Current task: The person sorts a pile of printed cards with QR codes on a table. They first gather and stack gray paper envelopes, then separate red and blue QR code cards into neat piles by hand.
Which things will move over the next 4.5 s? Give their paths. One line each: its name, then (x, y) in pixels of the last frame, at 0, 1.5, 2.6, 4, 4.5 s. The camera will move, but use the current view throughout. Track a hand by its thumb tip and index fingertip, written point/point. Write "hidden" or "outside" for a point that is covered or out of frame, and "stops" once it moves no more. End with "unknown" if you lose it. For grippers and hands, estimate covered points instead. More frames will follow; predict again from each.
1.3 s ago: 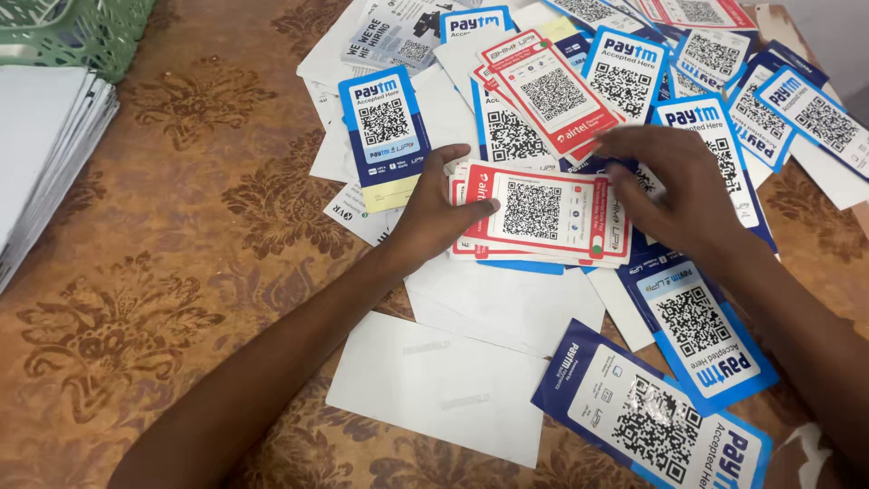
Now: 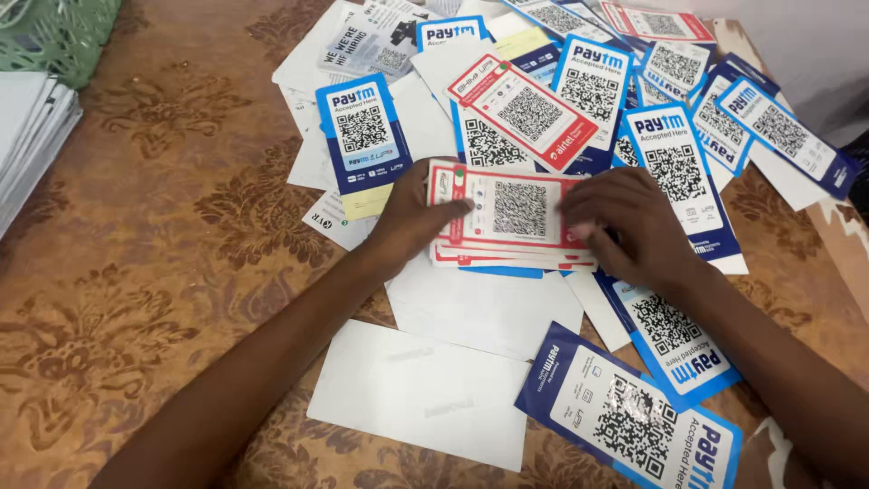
stack of red Airtel QR cards: (513, 220) (522, 225) (550, 202) (528, 188) (523, 189)
red Airtel QR card: (527, 114) (533, 235) hidden hidden hidden
red Airtel QR card: (660, 24) (660, 24) (660, 24) (673, 12) (658, 21)
left hand: (473, 203)/(463, 169) (487, 210)/(463, 150) (500, 205)/(480, 134) (491, 206)/(459, 140) (489, 207)/(454, 139)
right hand: (577, 227)/(573, 222) (618, 230)/(614, 182) (587, 222)/(611, 193) (612, 16)/outside (618, 32)/(639, 16)

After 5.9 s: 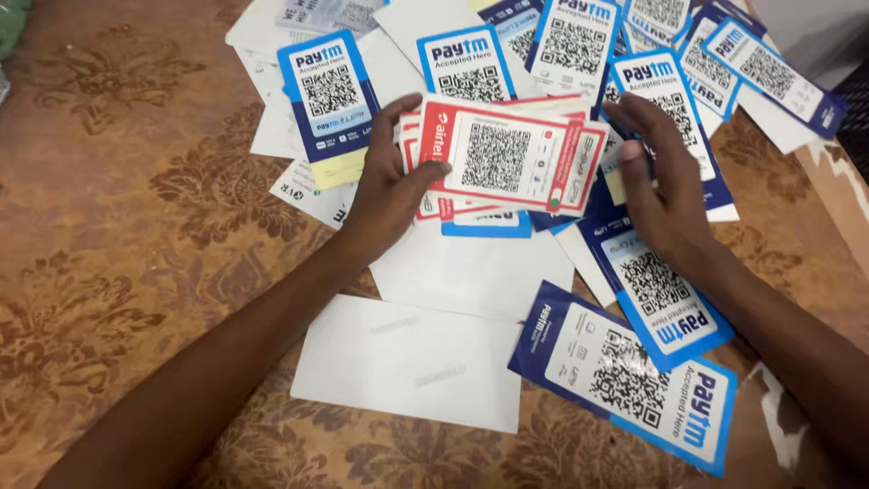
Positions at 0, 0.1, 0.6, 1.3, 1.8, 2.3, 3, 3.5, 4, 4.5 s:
stack of red Airtel QR cards: (500, 160) (511, 172) (512, 193) (494, 167) (483, 165) (483, 164) (312, 195) outside outside outside
left hand: (449, 174)/(427, 105) (449, 179)/(428, 103) (448, 211)/(441, 147) (446, 191)/(416, 136) (439, 194)/(397, 127) (437, 181)/(414, 122) (278, 238)/(239, 176) outside outside outside
right hand: (623, 159)/(627, 118) (600, 181)/(615, 135) (578, 206)/(595, 186) (540, 180)/(569, 139) (531, 181)/(564, 120) (536, 181)/(581, 101) (393, 182)/(403, 94) (70, 195)/(49, 172) outside (4, 211)/outside

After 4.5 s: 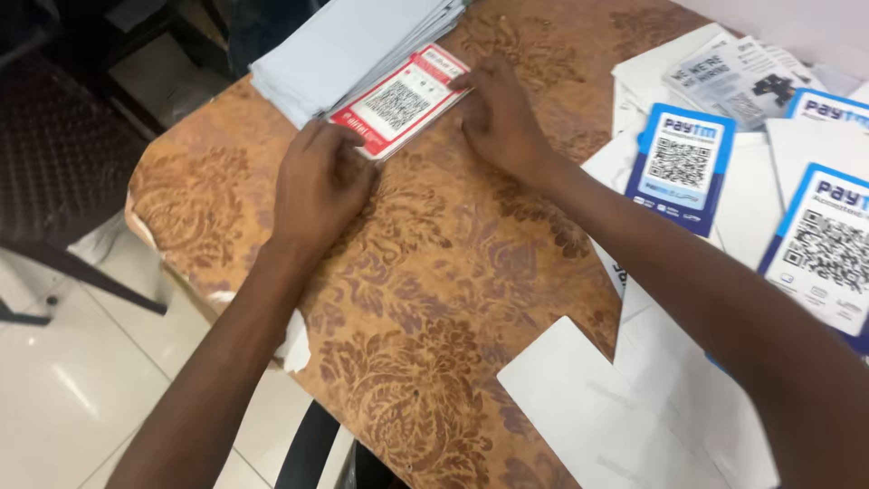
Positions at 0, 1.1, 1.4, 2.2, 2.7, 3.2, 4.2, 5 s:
stack of red Airtel QR cards: (399, 103) (519, 133) stops
blue Paytm QR card: (828, 254) (817, 270) (798, 253) (730, 287) (738, 290) (746, 294) hidden hidden
blue Paytm QR card: outside outside outside outside outside (841, 338) hidden hidden
stack of blue Paytm QR cards: hidden hidden hidden hidden hidden hidden (836, 323) (825, 340)
left hand: (371, 162)/(353, 137) outside outside/(841, 213) (778, 268)/(778, 253) (776, 268)/(785, 250) (801, 309)/(811, 281) (793, 304)/(792, 234) (786, 242)/(786, 243)
right hand: (461, 114)/(452, 78) outside outside outside outside outside outside outside

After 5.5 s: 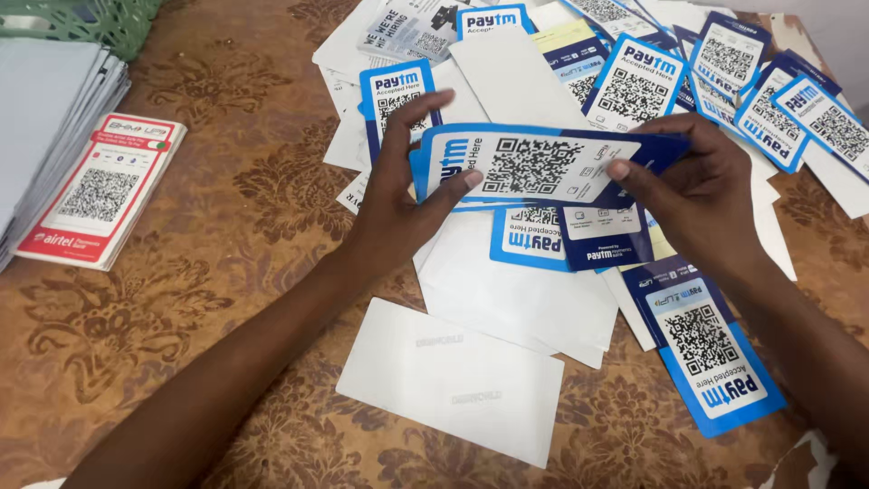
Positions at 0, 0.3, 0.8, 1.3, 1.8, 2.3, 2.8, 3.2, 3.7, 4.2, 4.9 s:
stack of blue Paytm QR cards: (540, 166) (527, 195) (511, 193) (511, 193) (508, 193) (516, 203) (527, 170) (506, 183) (497, 191) stops
blue Paytm card with yellow strip: (698, 334) (698, 334) (698, 332) (697, 324) (731, 212) (519, 186) (529, 169) hidden hidden hidden hidden
white-backed blue Paytm card: (451, 382) (451, 382) (451, 382) (451, 382) (451, 382) (451, 382) (451, 382) (451, 382) (450, 375) (466, 371) (463, 364)
left hand: (473, 185)/(445, 105) (475, 200)/(447, 129) (464, 202)/(446, 152) (462, 201)/(445, 151) (461, 200)/(443, 151) (436, 164)/(437, 149) (465, 193)/(429, 120) (462, 194)/(427, 125) (461, 200)/(436, 143) stops
right hand: (614, 169)/(633, 139) (581, 202)/(598, 165) (658, 286)/(682, 195) (665, 259)/(687, 192) (739, 207)/(751, 162) (603, 175)/(630, 158) (605, 162)/(631, 124) (583, 188)/(603, 144) (495, 442)/(493, 326) (529, 466)/(500, 349) (520, 440)/(487, 325)

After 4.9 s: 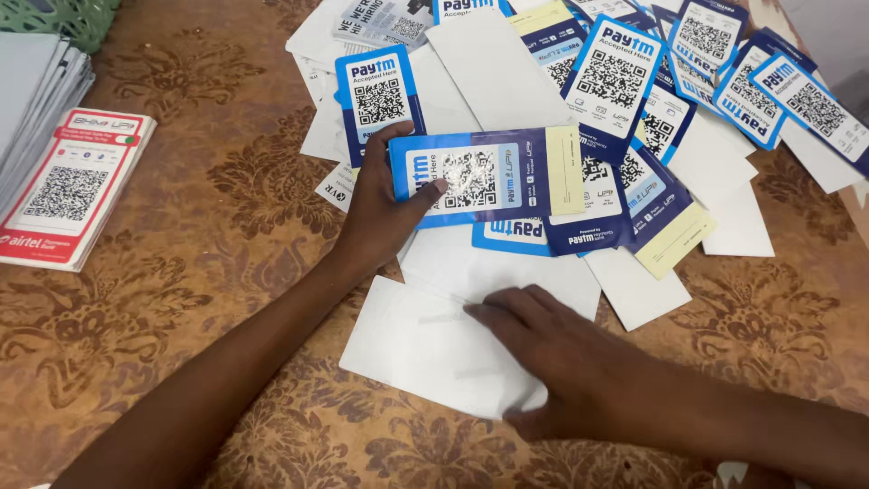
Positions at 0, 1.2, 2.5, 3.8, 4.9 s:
stack of blue Paytm QR cards: (482, 177) (487, 190) (506, 188) (451, 147) (451, 156)
white-backed blue Paytm card: (448, 350) (458, 328) (505, 191) hidden hidden
blue Paytm QR card: (611, 82) (611, 82) (611, 82) (604, 79) (628, 66)
left hand: (443, 185)/(414, 128) (439, 184)/(422, 128) (444, 177)/(397, 92) (415, 164)/(398, 134) (409, 173)/(390, 136)
right hand: (508, 424)/(472, 311) (491, 311)/(506, 288) (565, 178)/(601, 121) (609, 158)/(613, 116) (681, 80)/(671, 65)

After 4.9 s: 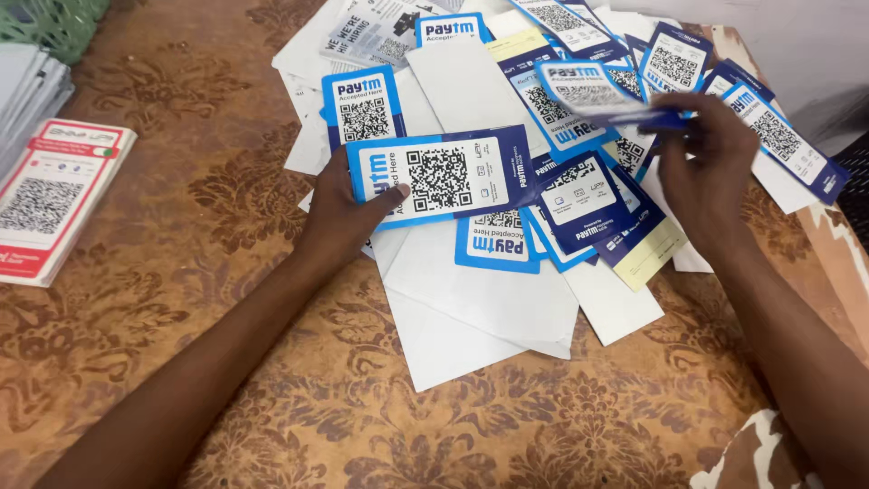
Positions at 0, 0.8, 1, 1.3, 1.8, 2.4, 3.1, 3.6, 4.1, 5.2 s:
stack of blue Paytm QR cards: (443, 177) (457, 189) (477, 211) (503, 179) (501, 210) (483, 215) (480, 217) (485, 219) (523, 204) (494, 215)
blue Paytm QR card: (611, 98) (478, 232) (487, 233) (505, 193) hidden hidden hidden hidden hidden hidden
blue Paytm card with yellow strip: (546, 95) (546, 95) (546, 95) (546, 95) (546, 95) (569, 87) (565, 88) (598, 107) (557, 198) (521, 214)
left hand: (402, 192)/(384, 156) (431, 212)/(402, 157) (432, 209)/(408, 151) (433, 191)/(406, 136) (449, 221)/(415, 147) (443, 220)/(417, 161) (443, 221)/(415, 163) (424, 191)/(414, 165) (456, 223)/(429, 149) (452, 218)/(434, 177)
right hand: (660, 113)/(650, 100) (577, 175)/(547, 171) (548, 209)/(574, 137) (571, 193)/(596, 158) (541, 224)/(577, 164) (607, 133)/(623, 109) (611, 133)/(631, 117) (652, 140)/(659, 135) (578, 212)/(613, 166) (609, 199)/(643, 164)

